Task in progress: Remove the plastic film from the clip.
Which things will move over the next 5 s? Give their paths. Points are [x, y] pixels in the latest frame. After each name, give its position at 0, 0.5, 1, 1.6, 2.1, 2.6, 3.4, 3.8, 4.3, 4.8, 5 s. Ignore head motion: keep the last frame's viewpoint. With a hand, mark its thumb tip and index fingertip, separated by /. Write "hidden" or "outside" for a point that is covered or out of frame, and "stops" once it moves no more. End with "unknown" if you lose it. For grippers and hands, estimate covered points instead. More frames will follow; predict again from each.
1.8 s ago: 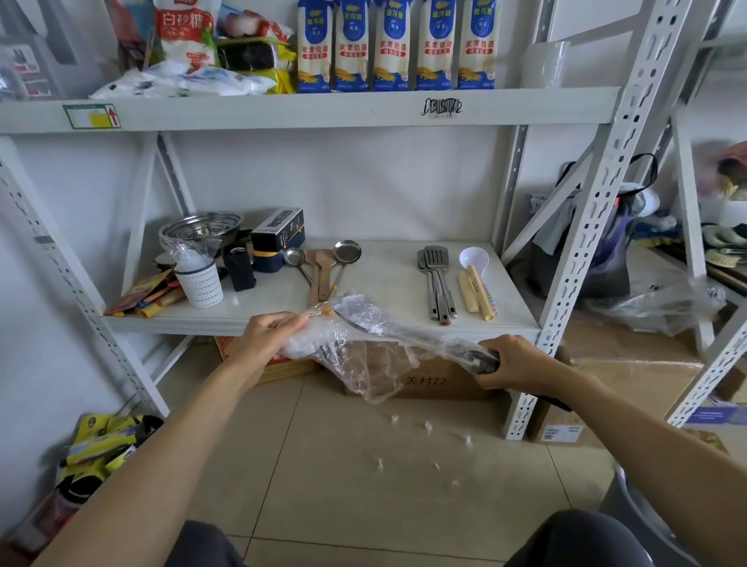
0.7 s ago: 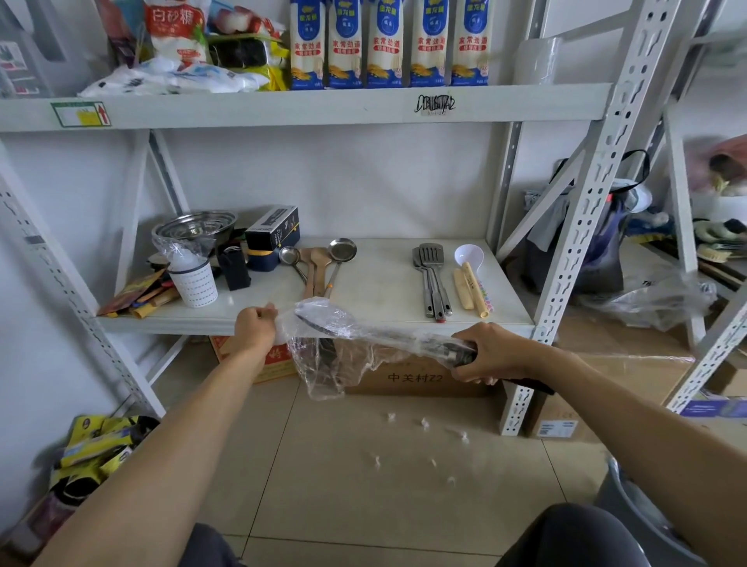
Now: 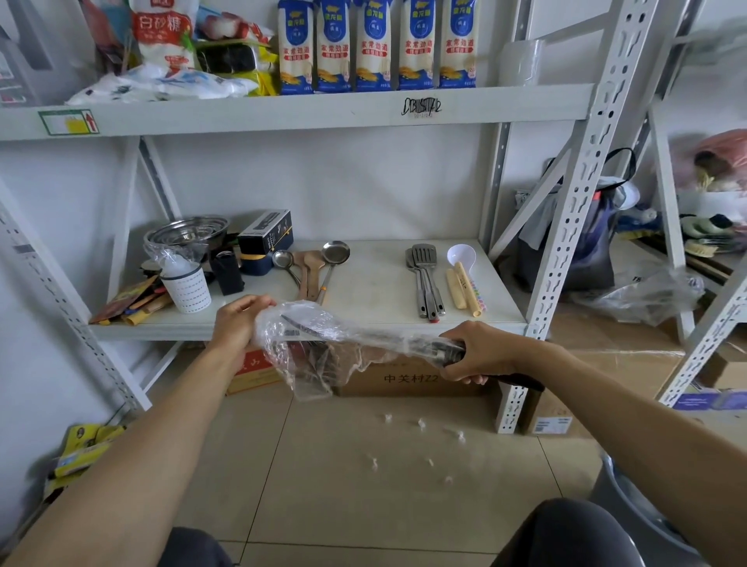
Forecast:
metal spatula bundle (clip): [403, 344] [386, 350] [389, 360] [388, 367] [386, 357] [391, 348] [403, 329] [388, 347] [381, 371] [400, 357] [415, 344]
clear plastic film sheet: [309, 348] [304, 337] [308, 351] [332, 319] [318, 310] [346, 292] [336, 342] [326, 341] [327, 335] [352, 306] [346, 325]
left hand: [277, 301]/[279, 304] [290, 338]/[286, 331] [309, 322]/[307, 331] [322, 268]/[327, 277] [296, 263]/[283, 276] [310, 243]/[324, 258] [325, 329]/[320, 322] [296, 355]/[297, 355] [329, 324]/[317, 308] [325, 285]/[324, 272] [311, 302]/[317, 300]
right hand: [447, 374]/[448, 368] [439, 377]/[443, 365] [443, 373]/[450, 355] [430, 386]/[424, 364] [429, 369]/[426, 347] [434, 370]/[444, 355] [430, 361]/[447, 352] [425, 373]/[444, 361] [425, 382]/[406, 351] [442, 389]/[446, 373] [449, 379]/[454, 373]

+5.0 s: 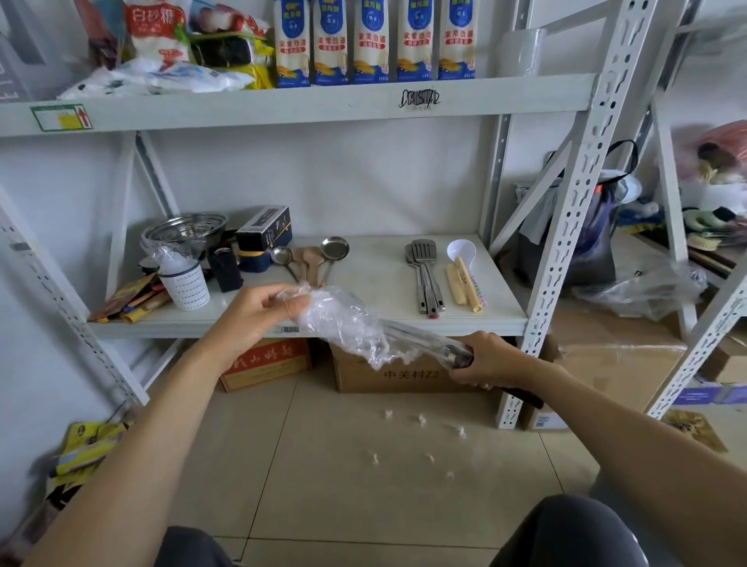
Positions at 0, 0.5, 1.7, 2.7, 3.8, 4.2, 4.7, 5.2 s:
metal spatula bundle (clip): [414, 340] [405, 333] [395, 356] [405, 338] [384, 359] [404, 339] [392, 344] [405, 331]
clear plastic film sheet: [344, 321] [335, 356] [342, 278] [334, 362] [351, 294] [348, 316] [346, 273] [331, 364]
left hand: [308, 299]/[314, 296] [306, 342]/[295, 350] [323, 257]/[332, 256] [314, 339]/[309, 339] [332, 265]/[333, 259] [335, 301]/[345, 305] [305, 242]/[320, 245] [328, 339]/[327, 332]
right hand: [449, 375]/[454, 369] [434, 370]/[447, 366] [440, 387]/[440, 367] [445, 372]/[460, 366] [432, 385]/[414, 352] [439, 369]/[436, 324] [435, 380]/[433, 340] [441, 372]/[448, 331]

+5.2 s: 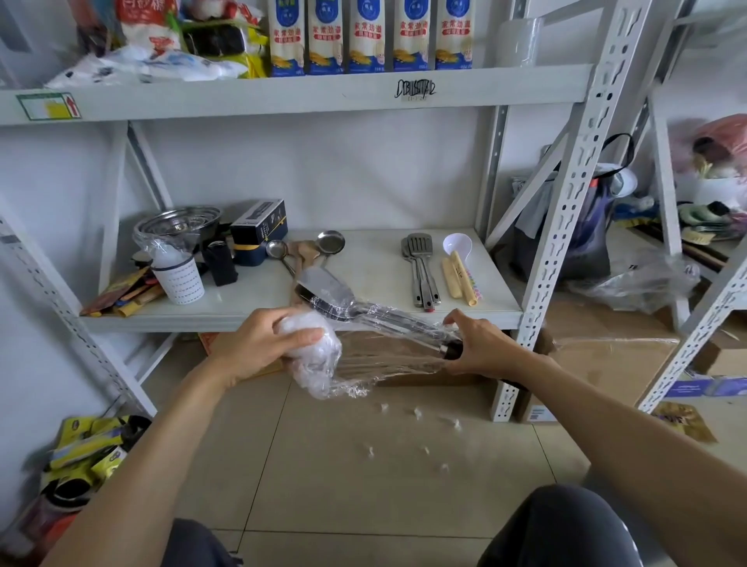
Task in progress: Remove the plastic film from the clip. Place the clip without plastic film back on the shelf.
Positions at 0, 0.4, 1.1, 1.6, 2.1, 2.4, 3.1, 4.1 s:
metal spatula bundle (clip): [399, 324] [400, 306] [376, 316] [377, 291] [378, 267] [373, 271] [380, 269] [373, 274]
clear plastic film sheet: [324, 357] [333, 370] [318, 355] [339, 352] [346, 337] [338, 349] [318, 361] [326, 348]
left hand: [322, 332]/[321, 325] [315, 341]/[291, 319] [298, 331]/[291, 336] [313, 335]/[311, 336] [338, 313]/[335, 314] [343, 329]/[343, 329] [322, 350]/[321, 353] [323, 319]/[331, 319]
right hand: [436, 364]/[442, 324] [422, 352]/[432, 312] [386, 354]/[401, 341] [388, 317]/[406, 314] [378, 290]/[385, 289] [372, 289]/[378, 288] [365, 284]/[386, 279] [367, 287]/[384, 279]

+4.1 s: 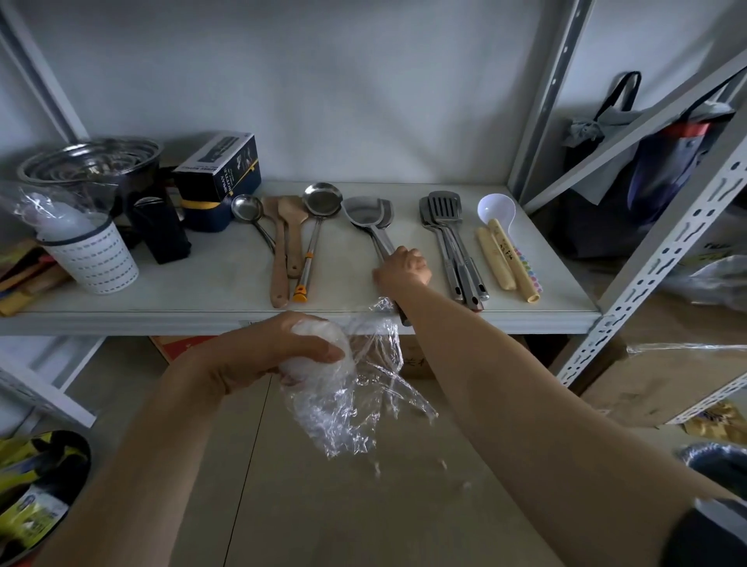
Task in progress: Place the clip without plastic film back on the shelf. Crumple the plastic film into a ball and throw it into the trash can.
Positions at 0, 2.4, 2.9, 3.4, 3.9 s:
metal spatula bundle (clip): [384, 247] hidden hidden hidden [367, 248]
clear plastic film sheet: [338, 386] outside outside outside outside
left hand: [341, 358]/[350, 348] outside outside [619, 441]/[633, 447] [406, 458]/[395, 443]
right hand: [383, 270]/[406, 259] outside outside [644, 443]/[626, 445] [469, 474]/[471, 471]

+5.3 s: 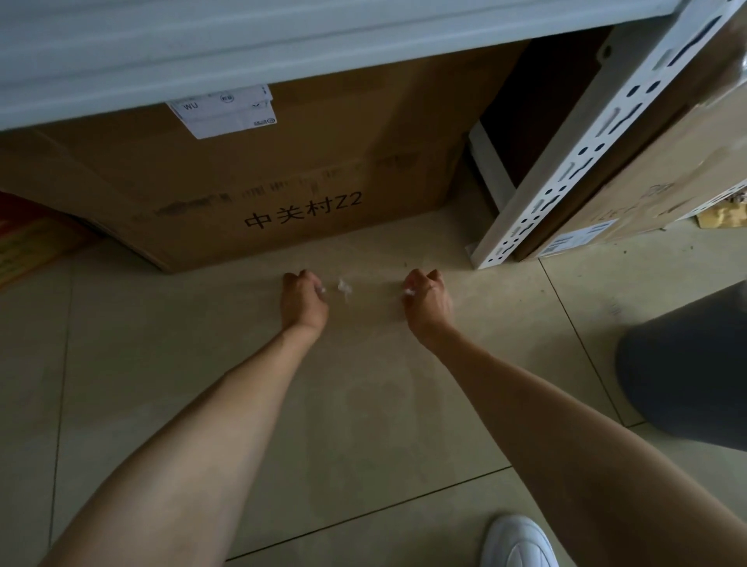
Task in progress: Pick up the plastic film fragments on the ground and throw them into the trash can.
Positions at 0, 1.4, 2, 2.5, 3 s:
small plastic film scrap: [321, 290] [369, 345] [519, 319] outside hidden
small plastic film scrap: [344, 286] [372, 343] [520, 314] outside hidden
small plastic film scrap: [409, 291] [379, 340] [516, 315] outside hidden
left hand: [315, 296]/[316, 287] [375, 349]/[385, 335] [526, 318]/[530, 310] outside outside
right hand: [408, 291]/[406, 286] [374, 344]/[378, 340] [545, 321]/[518, 309] outside outside

